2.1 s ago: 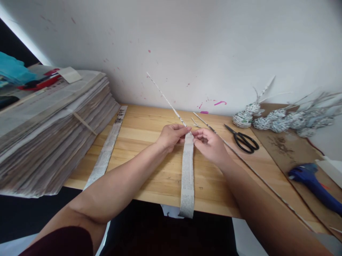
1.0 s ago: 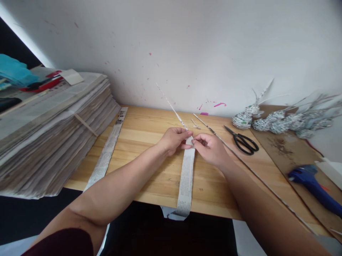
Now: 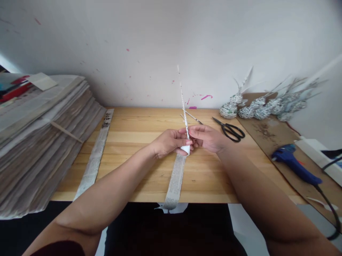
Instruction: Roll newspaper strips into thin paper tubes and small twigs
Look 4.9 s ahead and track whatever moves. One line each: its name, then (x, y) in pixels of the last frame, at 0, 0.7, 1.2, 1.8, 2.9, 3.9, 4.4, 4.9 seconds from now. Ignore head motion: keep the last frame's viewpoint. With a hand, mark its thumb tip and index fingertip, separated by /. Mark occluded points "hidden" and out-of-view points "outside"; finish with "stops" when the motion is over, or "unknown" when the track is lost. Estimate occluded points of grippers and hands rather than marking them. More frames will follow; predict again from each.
right hand: (189, 132)/(181, 134) (189, 132)/(188, 135) (188, 131)/(191, 135) (187, 136)/(189, 137) (193, 136)/(189, 140) (186, 134)/(189, 136) (189, 133)/(188, 137) (184, 130)/(185, 133)

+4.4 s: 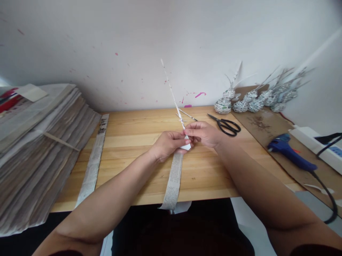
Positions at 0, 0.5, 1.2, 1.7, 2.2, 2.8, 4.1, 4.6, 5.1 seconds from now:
partly rolled newspaper strip: (187, 146) (184, 143) (187, 145) (188, 147) (187, 148) (187, 150) (190, 152) stops
left hand: (193, 141)/(193, 141) (190, 139)/(190, 138) (192, 141)/(193, 141) (193, 143)/(195, 143) (194, 144)/(195, 144) (195, 145)/(195, 145) (197, 148)/(197, 148) stops

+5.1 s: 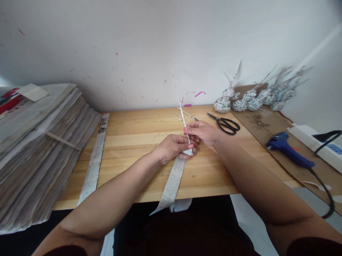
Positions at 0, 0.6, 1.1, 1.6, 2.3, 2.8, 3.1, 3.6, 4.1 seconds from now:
left hand: (196, 146)/(197, 146) (196, 146)/(196, 144) (193, 144)/(196, 142) (195, 147)/(201, 144) (196, 149)/(200, 148) (195, 144)/(196, 144) (193, 142)/(195, 141) (193, 141)/(195, 139) (195, 146)/(199, 142)
right hand: (184, 128)/(185, 135) (185, 126)/(186, 131) (187, 130)/(182, 135) (190, 132)/(188, 137) (186, 137)/(190, 140) (197, 131)/(185, 135) unknown

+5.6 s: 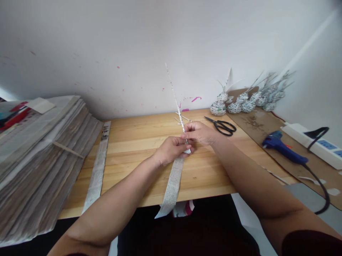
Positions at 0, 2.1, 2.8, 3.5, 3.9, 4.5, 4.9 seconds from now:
left hand: (194, 147)/(195, 147) (188, 141)/(191, 139) (188, 140)/(191, 140) (193, 143)/(196, 144) (193, 144)/(196, 146) stops

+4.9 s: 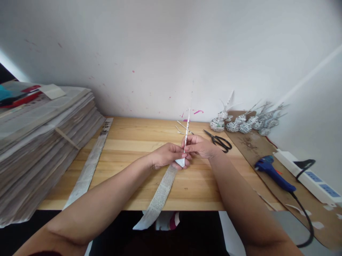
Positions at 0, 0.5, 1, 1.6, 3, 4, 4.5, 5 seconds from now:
partly rolled newspaper strip: (182, 161) (177, 153) (181, 142) (181, 133) (172, 137) stops
left hand: (190, 155)/(192, 158) (185, 152)/(180, 146) (136, 143)/(142, 139) (183, 137)/(184, 139) (169, 131)/(169, 131) stops
right hand: (184, 150)/(183, 147) (177, 147)/(180, 146) (181, 137)/(185, 137) (182, 131)/(185, 132) (177, 141)/(179, 148) (175, 143)/(175, 145) stops

